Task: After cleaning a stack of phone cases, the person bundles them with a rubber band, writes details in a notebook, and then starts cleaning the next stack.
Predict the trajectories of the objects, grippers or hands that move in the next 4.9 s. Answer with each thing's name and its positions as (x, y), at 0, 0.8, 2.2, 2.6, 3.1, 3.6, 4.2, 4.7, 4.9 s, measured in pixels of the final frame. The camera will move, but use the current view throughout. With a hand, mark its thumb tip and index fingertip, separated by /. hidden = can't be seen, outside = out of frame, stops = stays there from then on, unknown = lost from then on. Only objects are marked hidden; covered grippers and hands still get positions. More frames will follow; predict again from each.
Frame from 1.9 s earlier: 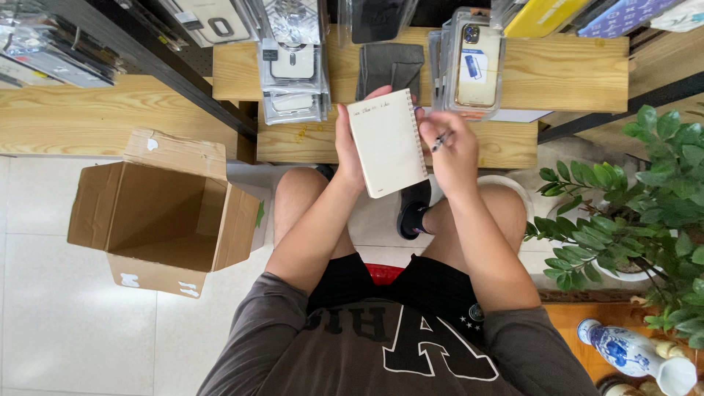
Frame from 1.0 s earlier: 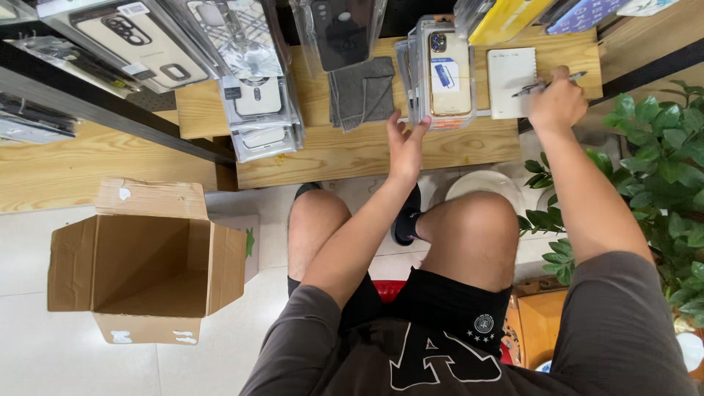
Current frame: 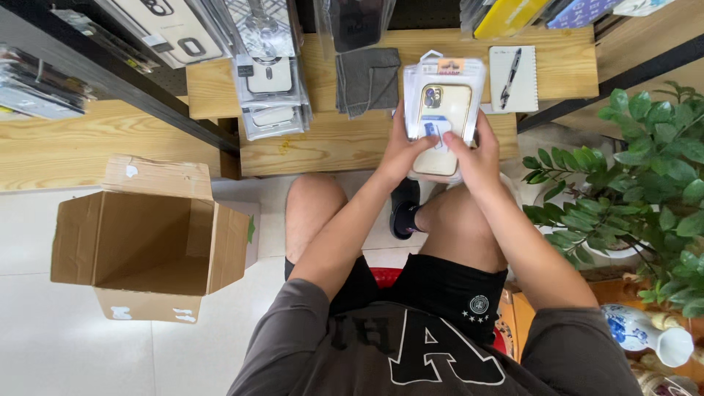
stack of packaged gold-rimmed phone cases: (442, 119) (312, 226) (210, 278) (225, 254) (245, 222) (256, 230) (238, 233) hidden hidden
left hand: (448, 132)/(407, 101) (325, 263)/(263, 202) (203, 281)/(184, 234) (227, 243)/(214, 226) (243, 221)/(232, 215) (256, 214)/(245, 204) (258, 258)/(248, 244) (247, 225)/(231, 207) (326, 174)/(322, 155)
right hand: (442, 133)/(473, 105) (336, 263)/(352, 187) (237, 277)/(256, 214) (390, 224)/(364, 215) (380, 216)/(374, 215) (374, 228)/(368, 228) (366, 231)/(359, 230) (384, 164)/(383, 152) (370, 105)/(370, 76)

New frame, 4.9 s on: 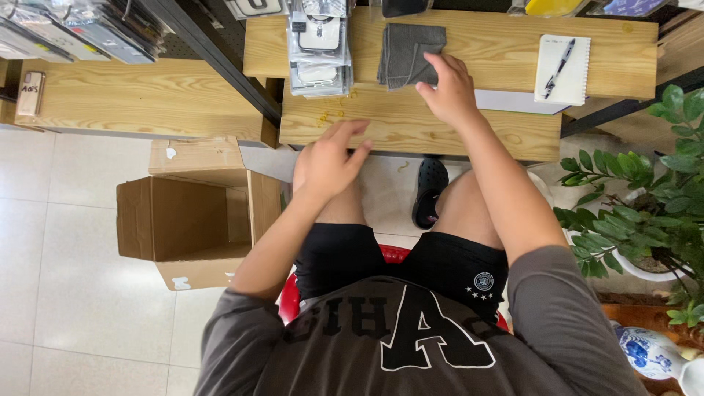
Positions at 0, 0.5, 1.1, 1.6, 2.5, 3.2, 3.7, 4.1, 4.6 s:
gray cleaning cloth: (410, 55) (415, 51) (417, 66) (437, 74) (441, 80) (445, 83) (433, 93) (448, 84) (491, 73)
left hand: (368, 147)/(366, 129) (406, 72)/(393, 51) (402, 81)/(384, 67) (420, 68)/(416, 66) (404, 80)/(408, 42) (403, 97)/(418, 74) (399, 79)/(410, 63) (410, 71)/(418, 59) (414, 96)/(420, 83)
right hand: (419, 87)/(424, 57) (415, 67)/(423, 58) (433, 79)/(444, 69) (462, 80)/(463, 64) (472, 64)/(476, 65) (474, 66)/(480, 68) (458, 88)/(460, 79) (465, 73)/(479, 64) (517, 55)/(527, 34)

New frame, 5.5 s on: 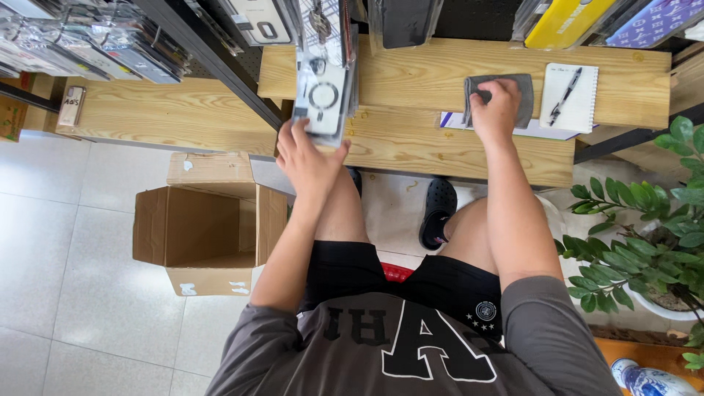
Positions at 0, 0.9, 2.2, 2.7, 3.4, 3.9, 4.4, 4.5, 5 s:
gray cleaning cloth: (500, 97) (512, 98) (493, 121) (483, 109) (484, 110) (496, 116) (478, 112) (474, 114) (460, 115)
packaged black-rimmed phone case with ring: (322, 97) (447, 103) (400, 135) (406, 132) (410, 131) (411, 145) (403, 128) (399, 132) (400, 133)
left hand: (350, 150)/(308, 128) (397, 116)/(415, 103) (385, 178)/(406, 121) (390, 166)/(413, 118) (395, 152)/(417, 115) (397, 163)/(414, 122) (384, 143)/(407, 112) (382, 143)/(403, 114) (399, 146)/(401, 110)
right hand: (471, 93)/(478, 84) (475, 115)/(464, 108) (496, 105)/(509, 100) (498, 99)/(505, 94) (495, 98)/(500, 93) (503, 100)/(509, 92) (489, 91)/(492, 89) (486, 94)/(488, 91) (448, 120)/(463, 105)

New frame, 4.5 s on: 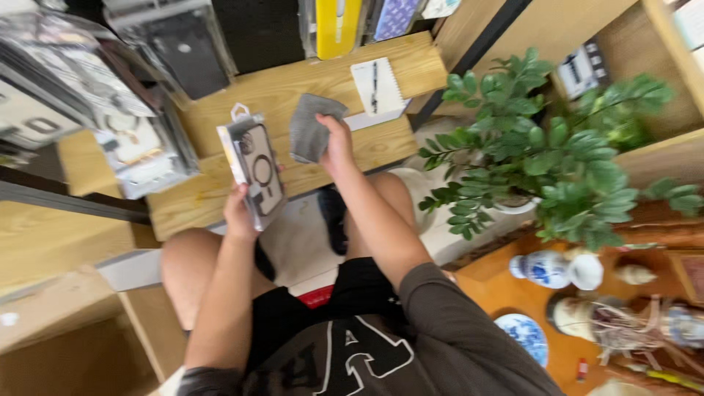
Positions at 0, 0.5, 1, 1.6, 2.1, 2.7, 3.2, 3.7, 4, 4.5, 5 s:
gray cleaning cloth: (312, 126) (298, 133) (260, 137) (264, 210) (255, 194) (296, 267) (247, 254) (268, 224) (276, 258) (329, 269) (245, 254)
packaged black-rimmed phone case with ring: (256, 171) (258, 172) (250, 150) (226, 158) (296, 229) (257, 198) (279, 240) (260, 243) (242, 234) (229, 244) (265, 236)
left hand: (245, 188)/(253, 152) (260, 183)/(248, 150) (276, 200)/(256, 160) (232, 179)/(215, 150) (281, 221)/(299, 198) (221, 217)/(266, 175) (253, 261)/(274, 241) (232, 269)/(253, 232) (200, 261)/(231, 223) (200, 265)/(221, 218) (230, 255)/(247, 222)
right hand: (310, 107)/(313, 103) (290, 142)/(296, 124) (273, 166)/(272, 130) (280, 229)/(270, 199) (283, 235)/(258, 184) (303, 280)/(288, 261) (247, 300)/(216, 266) (279, 254)/(268, 221) (291, 282)/(276, 255) (331, 266)/(321, 258) (252, 306)/(223, 273)

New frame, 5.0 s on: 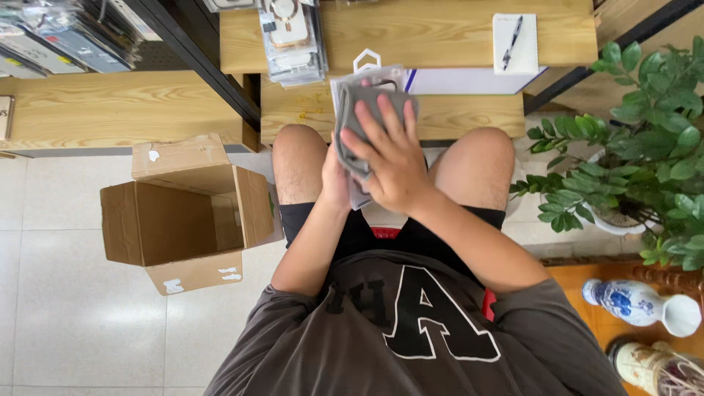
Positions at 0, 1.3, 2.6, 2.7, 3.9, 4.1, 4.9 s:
gray cleaning cloth: (368, 123) (361, 147) (386, 187) (383, 190) (416, 168) (418, 178) (386, 126)
packaged black-rimmed phone case with ring: (368, 134) (353, 112) (314, 129) (311, 126) (385, 173) (376, 157) (356, 148)
left hand: (333, 139)/(358, 115) (341, 154)/(345, 111) (286, 186)/(280, 95) (285, 182)/(278, 94) (413, 210)/(387, 165) (406, 191)/(377, 151) (410, 169)/(387, 143)
right hand: (350, 177)/(340, 137) (364, 170)/(357, 144) (402, 188)/(391, 176) (401, 194)/(389, 184) (432, 193)/(424, 157) (425, 197)/(419, 166) (395, 151)/(389, 131)

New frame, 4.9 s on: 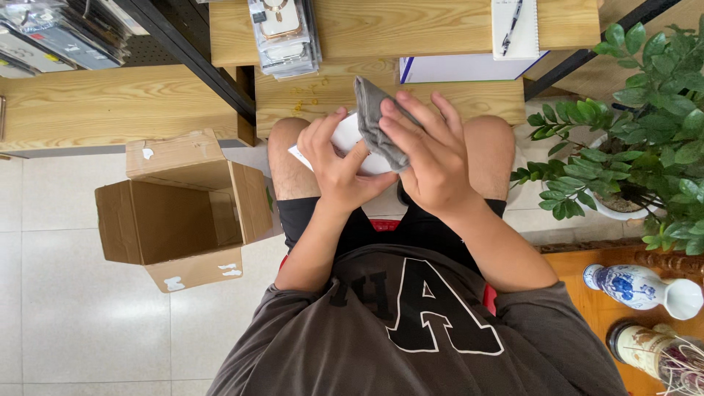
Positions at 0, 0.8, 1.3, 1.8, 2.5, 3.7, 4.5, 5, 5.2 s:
gray cleaning cloth: (380, 121) (435, 120) (374, 161) (370, 207) (361, 158) (414, 170) (366, 190) (412, 184) (432, 120)
packaged black-rimmed phone case with ring: (350, 143) (370, 151) (374, 143) (352, 129) (341, 137) (357, 145) (367, 148) (351, 150) (370, 163)
left hand: (406, 163)/(382, 138) (349, 146)/(379, 118) (334, 128)/(385, 114) (303, 112)/(369, 92) (302, 127)/(355, 99) (341, 153)/(352, 97) (324, 129)/(358, 95) (305, 120)/(354, 99) (329, 139)/(366, 102)
right hand: (390, 147)/(383, 126) (470, 122)/(461, 106) (342, 220)/(334, 163) (382, 231)/(352, 210) (357, 184)/(348, 153) (428, 167)/(424, 140) (355, 223)/(326, 199) (424, 178)/(417, 164) (432, 142)/(435, 106)

